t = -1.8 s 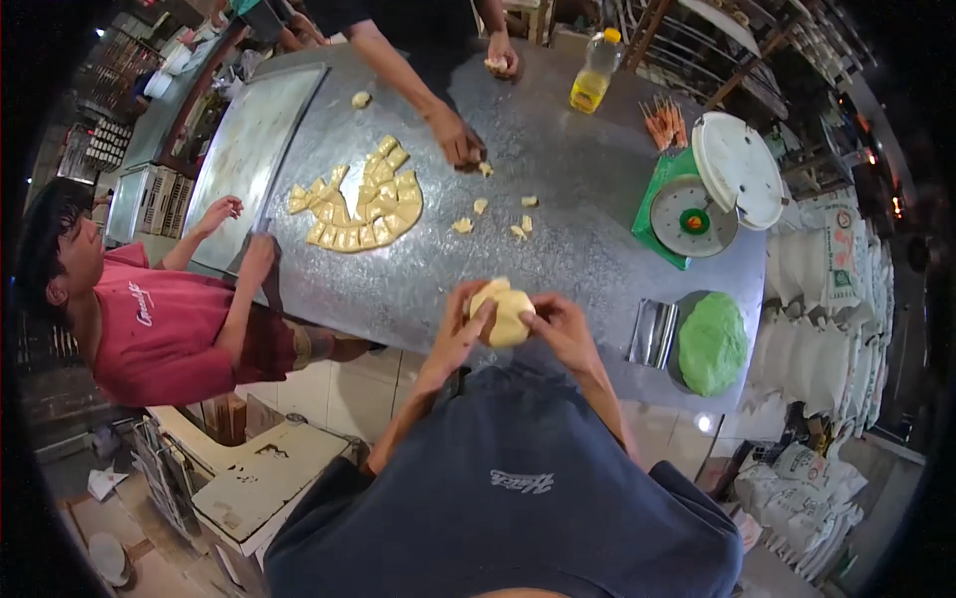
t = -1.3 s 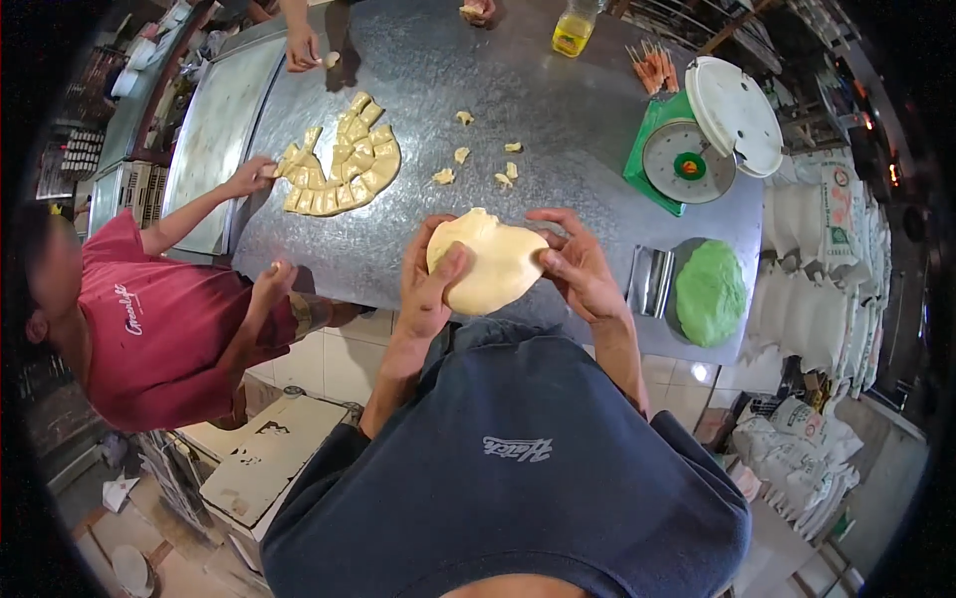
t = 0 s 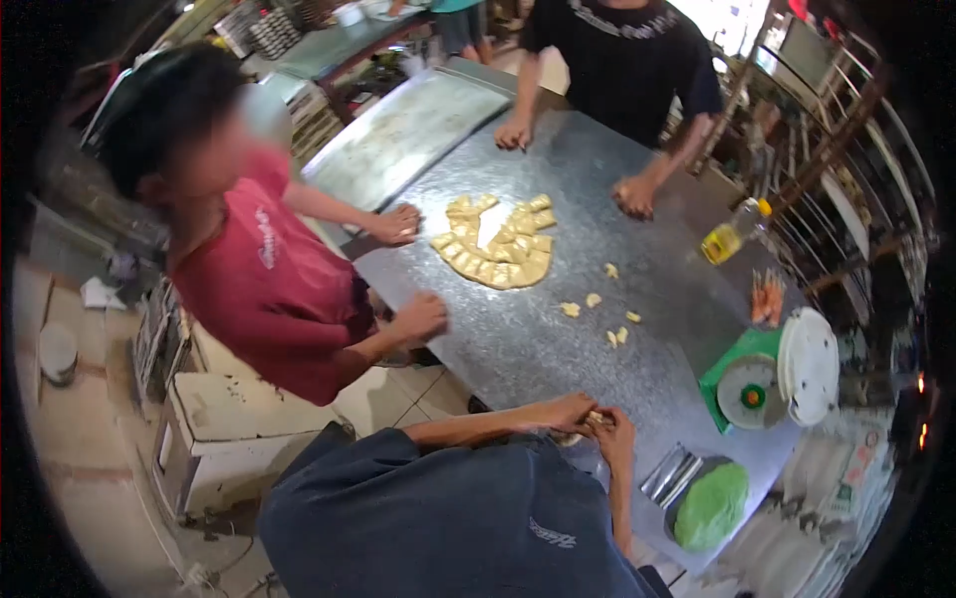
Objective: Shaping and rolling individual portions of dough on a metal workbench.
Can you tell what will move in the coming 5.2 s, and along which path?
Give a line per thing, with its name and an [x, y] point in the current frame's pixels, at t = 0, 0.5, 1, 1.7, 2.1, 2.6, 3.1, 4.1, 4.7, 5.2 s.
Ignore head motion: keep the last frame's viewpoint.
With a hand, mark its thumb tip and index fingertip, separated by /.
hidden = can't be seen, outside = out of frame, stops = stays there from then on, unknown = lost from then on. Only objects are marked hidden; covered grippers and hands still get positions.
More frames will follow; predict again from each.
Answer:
small torn dough piece: hidden hidden hidden hidden [640, 372] [690, 290] [669, 289] stops
small torn dough piece: hidden hidden hidden hidden hidden hidden hidden [624, 418] [756, 269] [645, 261]
left hand: [590, 436]/[597, 411] [592, 434]/[598, 407] [591, 430]/[591, 415] [577, 432]/[594, 421] [572, 449]/[590, 405] [565, 441]/[582, 403] [571, 434]/[584, 385] [582, 440]/[593, 419] [566, 442]/[584, 419] [562, 435]/[580, 386]
right hand: [590, 420]/[597, 408] [593, 417]/[598, 405] [594, 419]/[599, 412] [582, 423]/[584, 423] [644, 386]/[651, 375] [677, 314]/[693, 309] [579, 417]/[587, 409] [627, 420]/[631, 410] [742, 267]/[762, 276] [578, 416]/[584, 407]

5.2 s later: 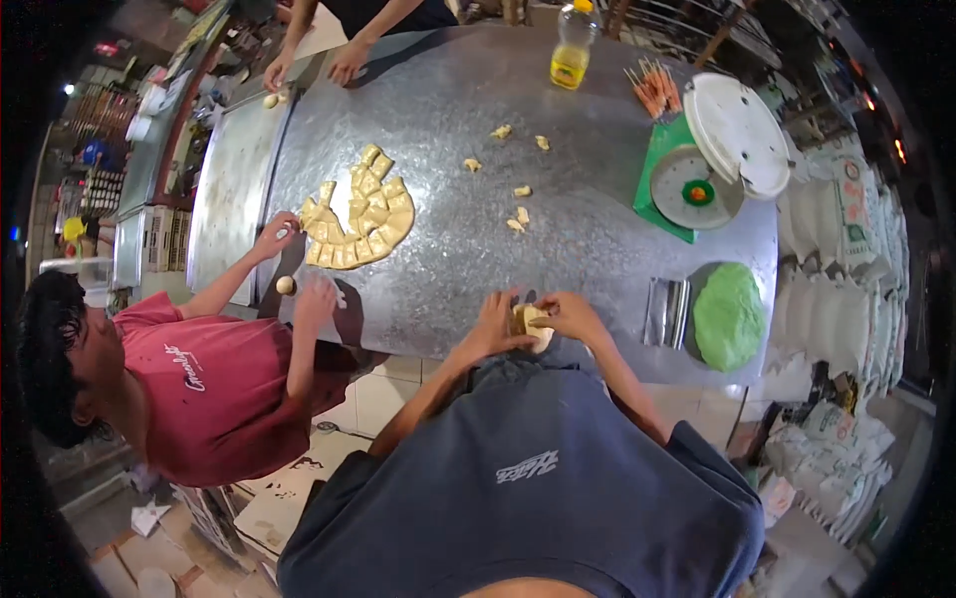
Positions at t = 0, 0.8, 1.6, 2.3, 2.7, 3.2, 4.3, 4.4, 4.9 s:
large pale yellow dough lump: [533, 326] [542, 321] [550, 320] [453, 315] [503, 313] [513, 306] [508, 318] [502, 321] [479, 321]
small torn dough piece: hidden hidden [630, 202] [452, 194] [452, 194] [452, 194] hidden hidden hidden
left hand: [536, 341]/[521, 287] [553, 334]/[542, 290] [562, 334]/[550, 311] [472, 319]/[433, 295] [515, 320]/[504, 295] [515, 316]/[506, 296] [521, 320]/[522, 309] [511, 314]/[504, 308] [488, 327]/[464, 310]
right hand: [538, 314]/[539, 301] [537, 318]/[537, 302] [619, 223]/[635, 194] [472, 302]/[469, 279] [499, 313]/[500, 303] [506, 311]/[518, 297] [512, 332]/[513, 325] [514, 339]/[509, 326] [527, 173]/[544, 161]

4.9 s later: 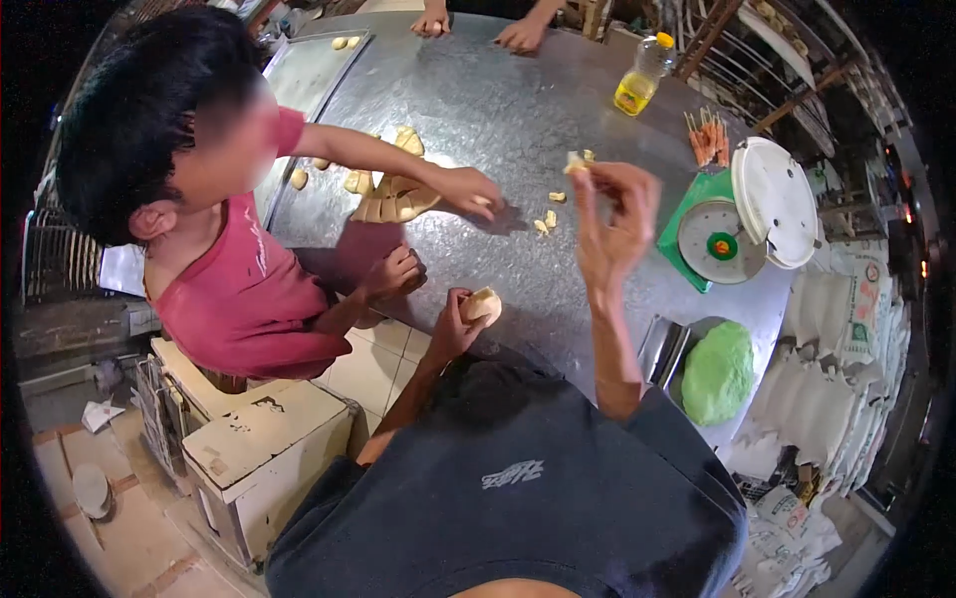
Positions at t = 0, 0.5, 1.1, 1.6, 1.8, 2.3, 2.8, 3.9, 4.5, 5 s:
large pale yellow dough lump: [481, 308] [470, 327] [497, 317] [508, 322] [508, 320] [505, 314] [499, 319] [501, 334] [480, 321] [500, 314]
small torn dough piece: [575, 163] [508, 159] [503, 165] [503, 165] [503, 165] [503, 165] hidden hidden hidden hidden
small torn dough piece: hidden hidden hidden hidden hidden hidden hidden [494, 313] [517, 187] [516, 187]
left hand: [488, 317]/[469, 293] [470, 324]/[462, 304] [506, 330]/[487, 286] [520, 320]/[510, 296] [516, 317]/[507, 294] [520, 324]/[500, 290] [506, 331]/[489, 294] [515, 327]/[506, 305] [493, 315]/[480, 311] [517, 328]/[500, 280]
right hand: [575, 174]/[595, 168] [511, 196]/[521, 182] [501, 313]/[505, 301] [509, 291]/[513, 286] [502, 291]/[498, 275] [490, 235]/[508, 203] [517, 286]/[527, 264] [491, 318]/[488, 323] [513, 206]/[519, 190] [508, 322]/[513, 302]

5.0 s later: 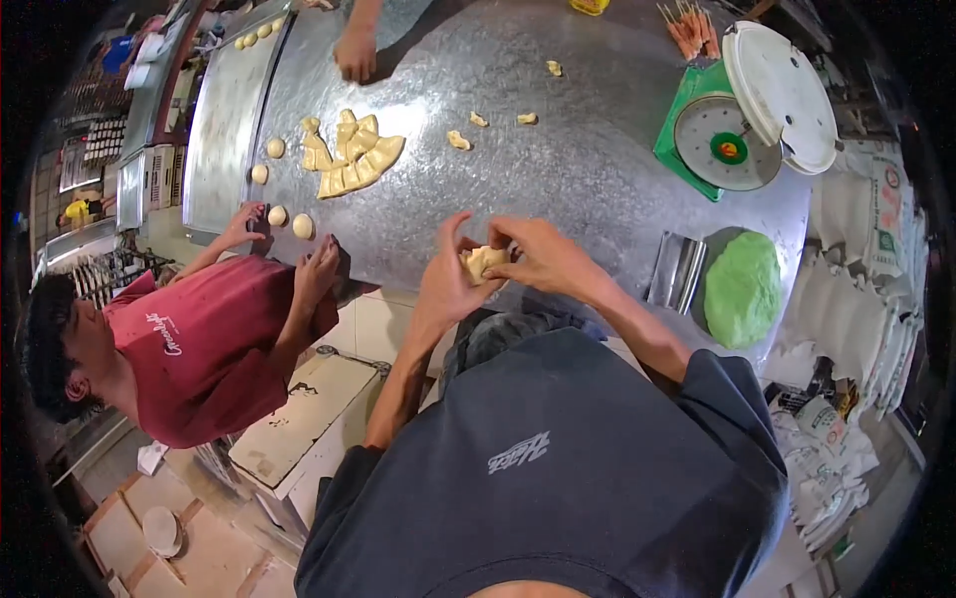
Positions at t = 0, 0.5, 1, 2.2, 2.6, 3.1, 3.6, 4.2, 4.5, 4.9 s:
large pale yellow dough lump: [482, 265] [481, 286] [384, 346] [467, 289] [457, 287] [421, 294] [424, 308] [443, 304] [414, 315] [403, 304]
small torn dough piece: hidden hidden [462, 168] [434, 180] stops
small torn dough piece: hidden hidden hidden hidden hidden [475, 213] [474, 192] [474, 158] [474, 133] [463, 89]
left hand: [504, 276]/[476, 227] [488, 295]/[484, 285] [378, 331]/[384, 328] [486, 296]/[480, 272] [473, 282]/[468, 278] [437, 291]/[438, 288] [456, 314]/[449, 298] [463, 317]/[461, 298] [426, 302]/[429, 309] [411, 293]/[415, 301]
right hand: [491, 273]/[494, 248] [501, 270]/[496, 255] [463, 177]/[468, 156] [470, 291]/[466, 273] [492, 252]/[491, 248] [483, 206]/[488, 192] [419, 287]/[418, 270] [446, 305]/[447, 295] [493, 172]/[486, 133] [459, 91]/[477, 76]

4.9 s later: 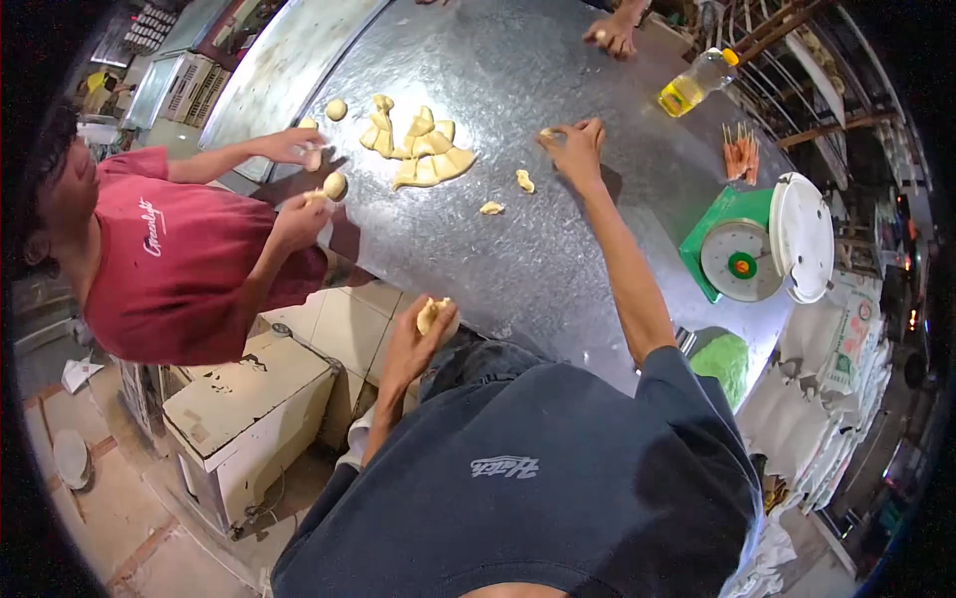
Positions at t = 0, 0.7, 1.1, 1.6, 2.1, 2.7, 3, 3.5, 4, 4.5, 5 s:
large pale yellow dough lump: [435, 315] [495, 312] [512, 315] [428, 307] [474, 299] [494, 283] [436, 325] [486, 302] [482, 285] [477, 267] [474, 311]
small torn dough piece: hidden hidden hidden [548, 177] [517, 166] stops
small torn dough piece: hidden hidden hidden hidden hidden hidden hidden hidden hidden [530, 262] [555, 192]
left hand: [450, 308]/[443, 316] [509, 334]/[469, 254] [510, 335]/[510, 310] [452, 309]/[433, 303] [483, 308]/[474, 294] [501, 292]/[494, 280] [449, 302]/[441, 321] [504, 307]/[479, 265] [538, 327]/[537, 315] [514, 272]/[497, 263] [512, 325]/[471, 268]
right hand: [542, 136]/[561, 129] [489, 327]/[494, 298] [511, 328]/[510, 311] [557, 184]/[565, 161] [476, 294]/[472, 274] [502, 265]/[501, 262] [550, 167]/[551, 159] [521, 211]/[534, 194] [541, 286]/[550, 290] [532, 292]/[541, 258] [504, 289]/[501, 262]

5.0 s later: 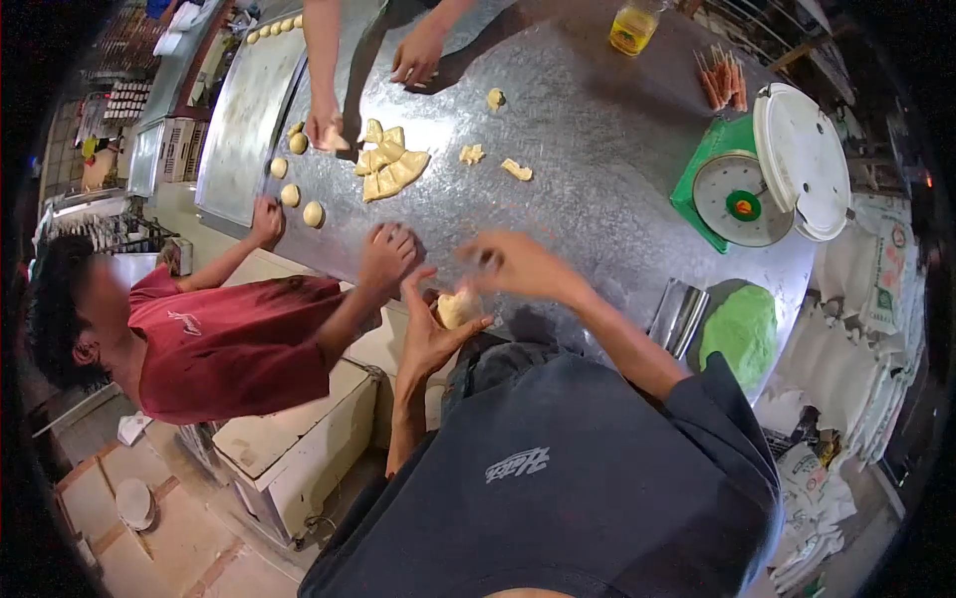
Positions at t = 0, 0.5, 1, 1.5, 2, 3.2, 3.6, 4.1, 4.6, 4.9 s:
large pale yellow dough lump: [456, 308] [503, 298] [514, 260] [609, 171] stops
yellow dough portion: hidden hidden [457, 467] [561, 196] hidden [563, 261] [559, 272] [587, 228] [598, 269] [597, 274]
yellow dough portion: hidden hidden hidden hidden hidden [512, 185] [472, 264] [447, 242] [458, 280] [464, 280]
left hand: [486, 319]/[434, 269] [506, 327]/[499, 299] [530, 252]/[516, 249] [533, 224]/[526, 208] [419, 255]/[410, 251] [510, 202]/[503, 176] [486, 263]/[470, 254] [458, 242]/[445, 248] [460, 249]/[451, 250] [467, 253]/[456, 253]
right hand: [470, 284]/[466, 256] [476, 317]/[489, 304] [446, 421]/[434, 407] [584, 195]/[574, 182] [463, 217]/[476, 200] [570, 264]/[577, 251] [547, 270]/[565, 264] [577, 232]/[586, 233] [584, 234]/[592, 237] [591, 245]/[596, 243]

